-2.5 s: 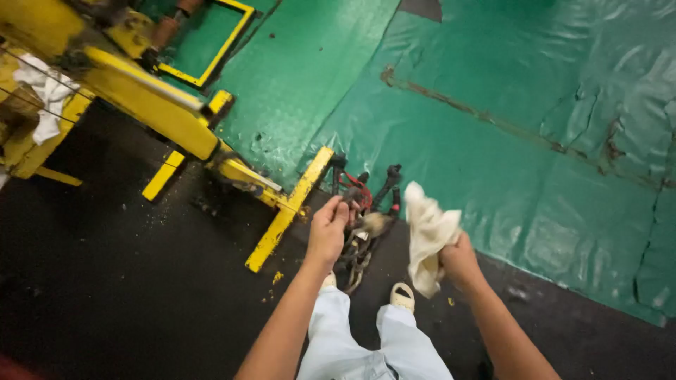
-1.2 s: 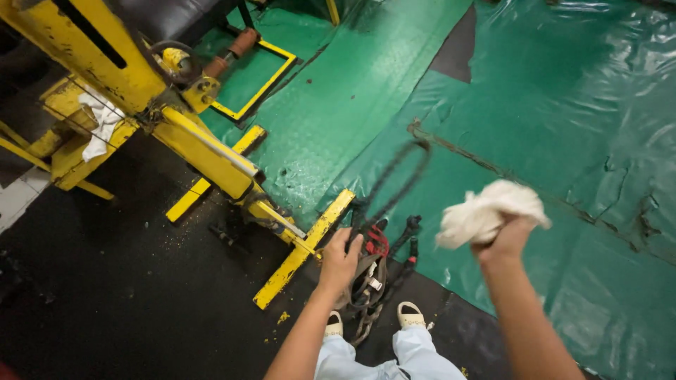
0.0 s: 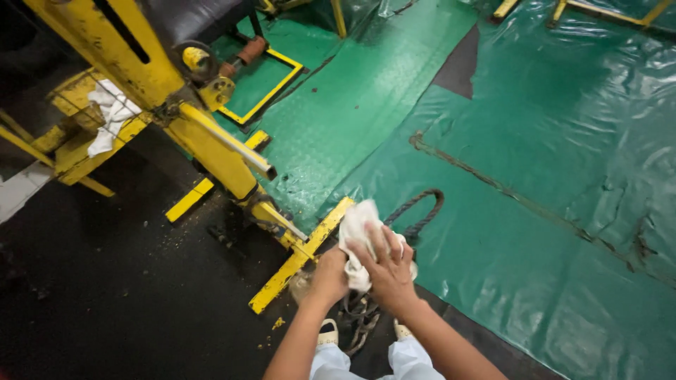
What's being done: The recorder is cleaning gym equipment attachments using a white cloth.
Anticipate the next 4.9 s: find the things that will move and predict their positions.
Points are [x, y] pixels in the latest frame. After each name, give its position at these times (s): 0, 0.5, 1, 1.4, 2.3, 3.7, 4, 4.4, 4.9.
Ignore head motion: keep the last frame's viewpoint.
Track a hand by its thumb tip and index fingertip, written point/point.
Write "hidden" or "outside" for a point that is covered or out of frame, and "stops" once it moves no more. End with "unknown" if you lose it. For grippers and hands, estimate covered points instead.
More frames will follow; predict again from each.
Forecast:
white cleaning cloth: [362, 241] [371, 228] [378, 217] [376, 224] [396, 242] [315, 227] [308, 215] [359, 270] [360, 259]
dark rope loop with frayed knot: [412, 214] [354, 225] [330, 209] [276, 220] [323, 225] [328, 261] [297, 237] [285, 230] [279, 224]
left hand: [357, 262]/[356, 249] [339, 266]/[332, 247] [341, 253]/[324, 237] [297, 212]/[314, 197] [337, 225]/[332, 209] [305, 255]/[304, 250] [274, 224]/[273, 222] [266, 223]/[263, 226] [290, 236]/[268, 222]
right hand: [368, 260]/[367, 237] [374, 257]/[385, 223] [375, 250]/[389, 215] [382, 251]/[385, 211] [406, 246]/[400, 222] [326, 233]/[317, 219] [314, 227]/[310, 204] [357, 269]/[363, 255] [359, 261]/[386, 235]

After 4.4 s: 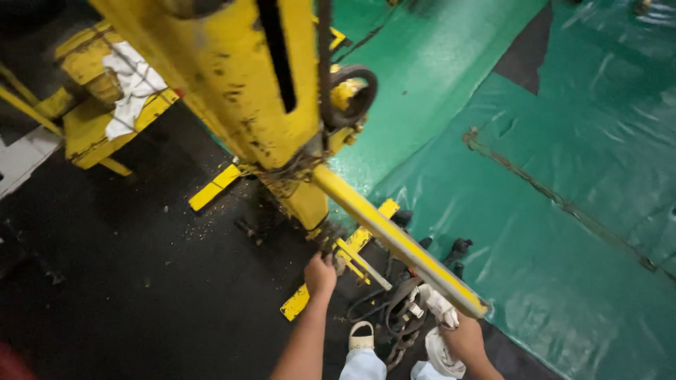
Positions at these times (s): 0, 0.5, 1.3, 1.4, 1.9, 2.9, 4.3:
white cleaning cloth: [440, 325] [456, 322] [490, 356] [479, 361] [474, 379] [584, 369] [618, 310]
dark rope loop with frayed knot: [330, 243] [325, 233] [319, 219] stops
wide gray strap with red tie: [401, 306] [401, 306] [401, 306] [401, 306] [418, 307] [560, 300] [563, 311]
left hand: [331, 254]/[326, 255] [373, 285]/[345, 263] [425, 337]/[424, 328] [414, 334]/[413, 327] [422, 360]/[421, 353] [620, 303]/[628, 300] [625, 324]/[656, 325]
right hand: [439, 324]/[445, 305] [453, 324]/[489, 296] [491, 356]/[496, 353] [482, 357]/[483, 355] [478, 377]/[475, 379] outside/[590, 357] [620, 340]/[616, 317]

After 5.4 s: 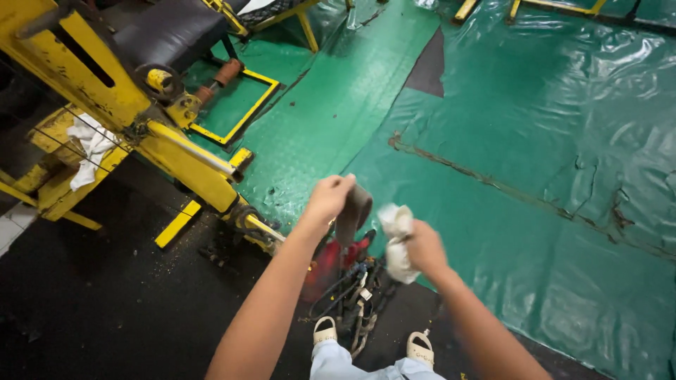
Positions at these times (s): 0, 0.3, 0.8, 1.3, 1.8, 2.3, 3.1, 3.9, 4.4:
white cleaning cloth: [399, 241] [371, 233] [393, 233] [388, 268] [381, 296] [390, 291] [403, 299] [389, 245] [382, 241]
wide gray strap with red tie: [349, 222] [365, 201] [345, 230] [317, 256] [272, 239] [241, 250] stops
small brown rope loop: hidden hidden hidden hidden hidden hidden [376, 233] [377, 271] hidden
left hand: [355, 182]/[356, 190] [369, 182]/[366, 174] [342, 236]/[326, 221] [301, 252]/[286, 233] [252, 233]/[236, 215] [276, 240]/[266, 222] [364, 282]/[362, 273] [377, 278]/[373, 270] [377, 278]/[375, 270]
right hand: [404, 239]/[402, 218] [371, 247]/[375, 227] [401, 234]/[398, 231] [392, 267]/[392, 262] [384, 298]/[385, 292] [390, 297]/[392, 291] [403, 298]/[408, 297] [394, 251]/[395, 235] [385, 242]/[388, 230]

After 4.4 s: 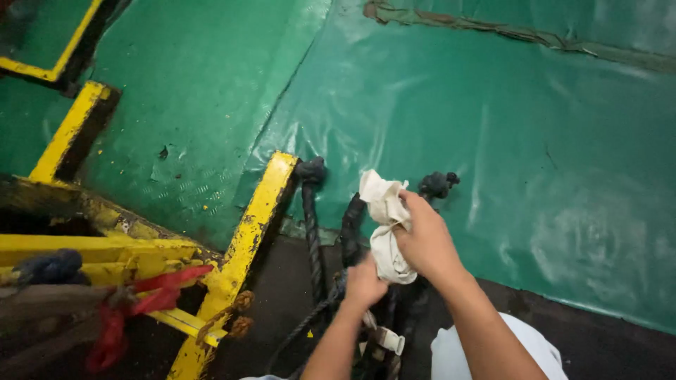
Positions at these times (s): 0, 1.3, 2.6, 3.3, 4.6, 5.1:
white cleaning cloth: [388, 224] [308, 235] [336, 217] [308, 222] [287, 268] [291, 273]
small brown rope loop: hidden [279, 207] [314, 213] outside [179, 356] [184, 342]
left hand: [386, 278]/[379, 259] [287, 263]/[281, 256] [317, 250]/[323, 256] [222, 377]/[211, 368] [195, 348]/[152, 344] [200, 347]/[143, 342]
right hand: [396, 225]/[401, 190] [308, 246]/[307, 232] [335, 209]/[326, 199] [306, 239]/[305, 221] [289, 288]/[281, 268] [291, 288]/[289, 271]

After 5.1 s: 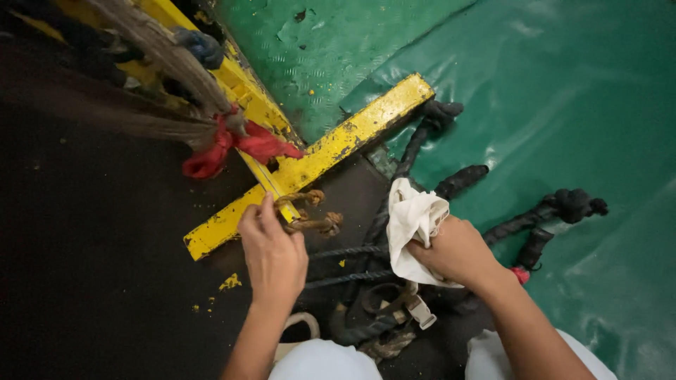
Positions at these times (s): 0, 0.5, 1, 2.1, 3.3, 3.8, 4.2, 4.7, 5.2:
white cleaning cloth: [415, 230] [419, 232] [424, 238] [567, 288] outside hidden hidden hidden hidden
small brown rope loop: [314, 224] [309, 233] [329, 236] [369, 202] [369, 202] hidden hidden hidden hidden
strap loop with white buckle: [399, 304] [399, 304] [399, 304] [399, 304] outside hidden hidden hidden hidden
left hand: [297, 234]/[266, 193] [281, 233]/[287, 227] [308, 225]/[307, 198] [388, 291]/[382, 284] outside unknown
right hand: [408, 245]/[412, 228] [413, 247]/[415, 225] [422, 257]/[421, 233] [552, 306]/[570, 280] outside unknown

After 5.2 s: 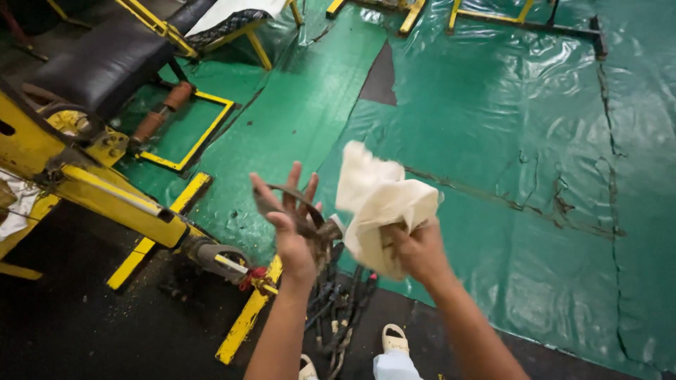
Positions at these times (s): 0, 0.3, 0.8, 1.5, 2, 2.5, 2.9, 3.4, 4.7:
white cleaning cloth: [382, 209] [343, 215] [417, 193] [408, 196] [346, 163] [332, 175] [322, 186] [365, 252] [331, 361]
strap loop with white buckle: [301, 214] [289, 182] [343, 188] [292, 191] [329, 225] [322, 219] [304, 235] [305, 266] [262, 311]
left hand: [264, 213]/[250, 175] [306, 203]/[301, 160] [311, 198]/[316, 194] [263, 208]/[265, 180] [321, 233]/[322, 204] [342, 260]/[347, 218] [305, 244]/[306, 205] [313, 286]/[308, 277] [265, 311]/[262, 306]
right hand: [383, 231]/[377, 222] [352, 251]/[348, 241] [390, 216]/[397, 199] [382, 237]/[376, 227] [353, 168]/[348, 157] [320, 185]/[318, 159] [330, 202]/[327, 182] [372, 243]/[374, 243] [336, 368]/[335, 352]

